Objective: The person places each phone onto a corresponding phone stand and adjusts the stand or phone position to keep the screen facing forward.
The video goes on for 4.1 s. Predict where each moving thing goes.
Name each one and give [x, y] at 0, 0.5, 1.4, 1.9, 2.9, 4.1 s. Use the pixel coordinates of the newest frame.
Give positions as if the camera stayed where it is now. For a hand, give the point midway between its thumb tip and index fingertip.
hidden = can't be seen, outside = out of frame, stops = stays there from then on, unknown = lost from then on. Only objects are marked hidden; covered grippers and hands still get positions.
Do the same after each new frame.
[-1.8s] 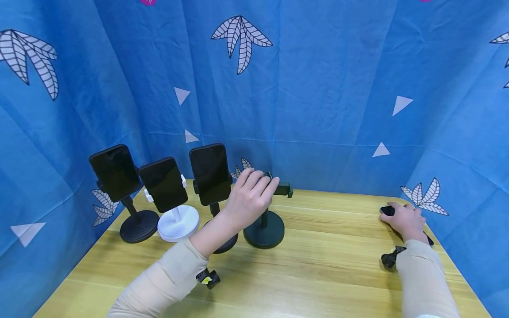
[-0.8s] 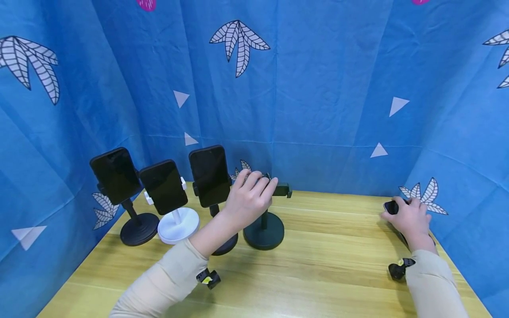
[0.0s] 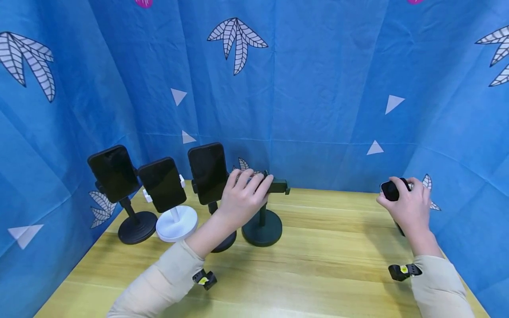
black-screen phone with light blue edges: [398, 203] [391, 197] [364, 191] [347, 190] [314, 187] [283, 186]
right hand: [386, 187] [378, 179] [353, 172] [337, 172] [307, 170] [279, 171]

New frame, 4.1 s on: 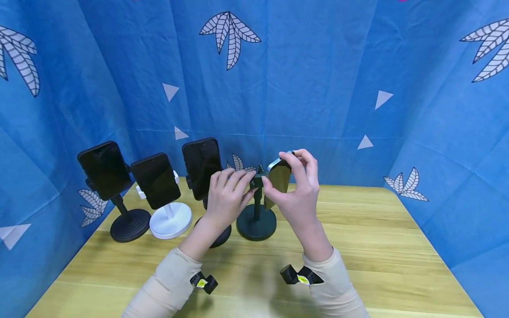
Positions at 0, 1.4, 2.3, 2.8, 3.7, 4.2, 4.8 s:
black-screen phone with light blue edges: [278, 180] [271, 178] [272, 176] [273, 175] [272, 174] [272, 174] [268, 173]
right hand: [274, 166] [262, 162] [264, 160] [266, 160] [269, 156] [269, 155] [264, 153]

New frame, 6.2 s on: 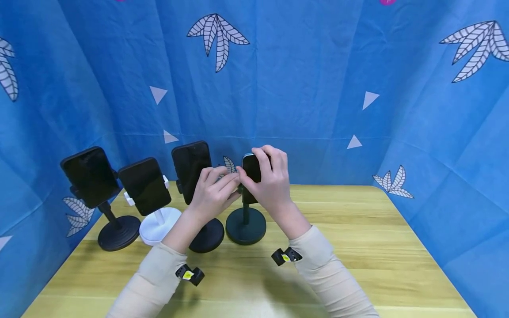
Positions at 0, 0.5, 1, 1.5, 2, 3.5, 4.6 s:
left hand: [244, 183] [242, 181] [241, 179] [240, 181] [240, 181] [245, 187] [284, 185]
right hand: [248, 159] [243, 157] [240, 162] [240, 162] [240, 162] [275, 157] [328, 165]

